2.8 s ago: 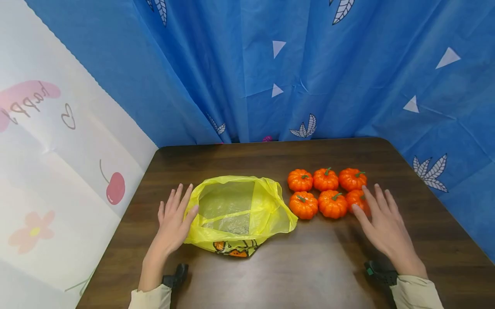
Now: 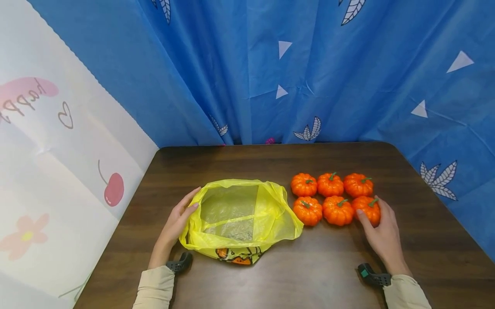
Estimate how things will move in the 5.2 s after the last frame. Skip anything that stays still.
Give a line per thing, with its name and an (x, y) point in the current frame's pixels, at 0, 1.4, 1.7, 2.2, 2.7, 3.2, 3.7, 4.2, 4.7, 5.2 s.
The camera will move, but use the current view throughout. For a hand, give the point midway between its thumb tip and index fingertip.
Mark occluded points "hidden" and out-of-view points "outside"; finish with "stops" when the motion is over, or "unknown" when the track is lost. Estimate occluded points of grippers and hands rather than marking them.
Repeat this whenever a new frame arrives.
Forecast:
small orange pumpkin: hidden (366, 207) (365, 204) (360, 198) (355, 193) (344, 192) (330, 191) (308, 194) (291, 198) (274, 199)

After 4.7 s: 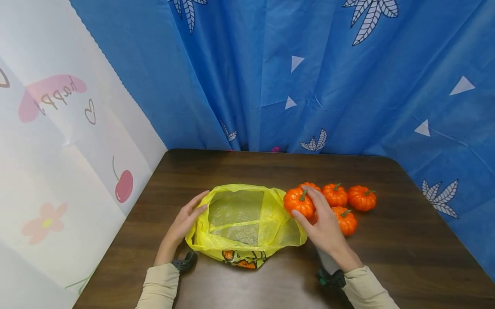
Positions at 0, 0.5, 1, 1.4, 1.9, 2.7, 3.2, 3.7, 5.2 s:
small orange pumpkin: (299, 203) (282, 204) (268, 204) (258, 205) (246, 209) (236, 211) (230, 211) (228, 210) (224, 209)
right hand: (298, 201) (279, 201) (264, 201) (253, 203) (241, 207) (230, 209) (225, 207) (224, 207) (220, 207)

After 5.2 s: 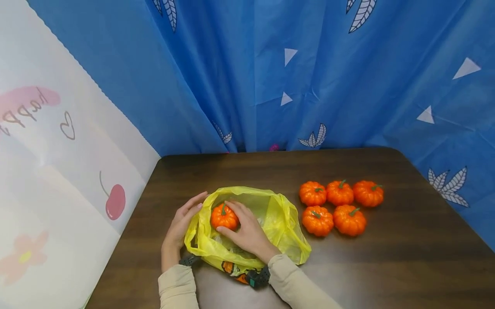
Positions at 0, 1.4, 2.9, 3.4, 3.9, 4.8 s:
right hand: (219, 216) (222, 211) (222, 203) (237, 190) (254, 180) (283, 171)

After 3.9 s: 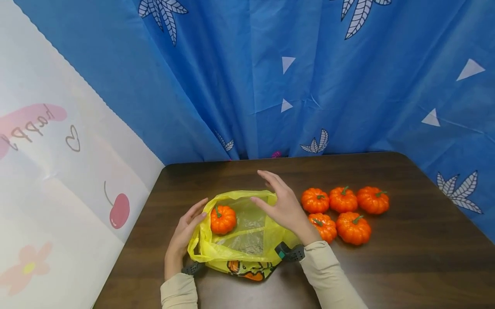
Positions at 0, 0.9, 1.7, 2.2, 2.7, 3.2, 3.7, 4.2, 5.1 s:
right hand: (254, 187) (283, 177) (304, 177) (314, 182) (312, 187) (310, 189) (309, 189) (308, 191) (306, 193)

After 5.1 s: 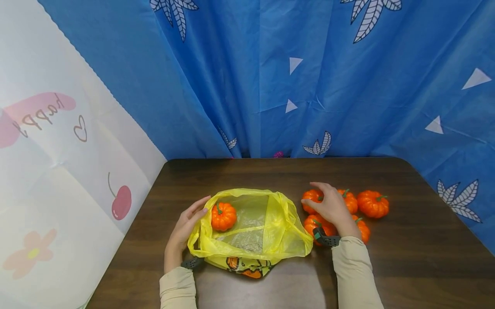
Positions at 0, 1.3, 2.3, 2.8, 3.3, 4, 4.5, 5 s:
small orange pumpkin: (313, 202) (311, 197) (303, 190) (293, 189) (279, 192) (259, 204) (249, 213) (247, 213)
right hand: (308, 193) (307, 192) (298, 183) (286, 184) (271, 189) (249, 202) (240, 211) (240, 211)

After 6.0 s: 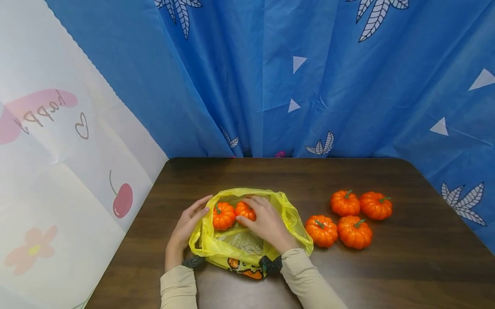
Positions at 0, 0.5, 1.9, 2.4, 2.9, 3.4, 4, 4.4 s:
right hand: (238, 210) (237, 210) (248, 207) (264, 209) (282, 213) (298, 215) (311, 218) (312, 222)

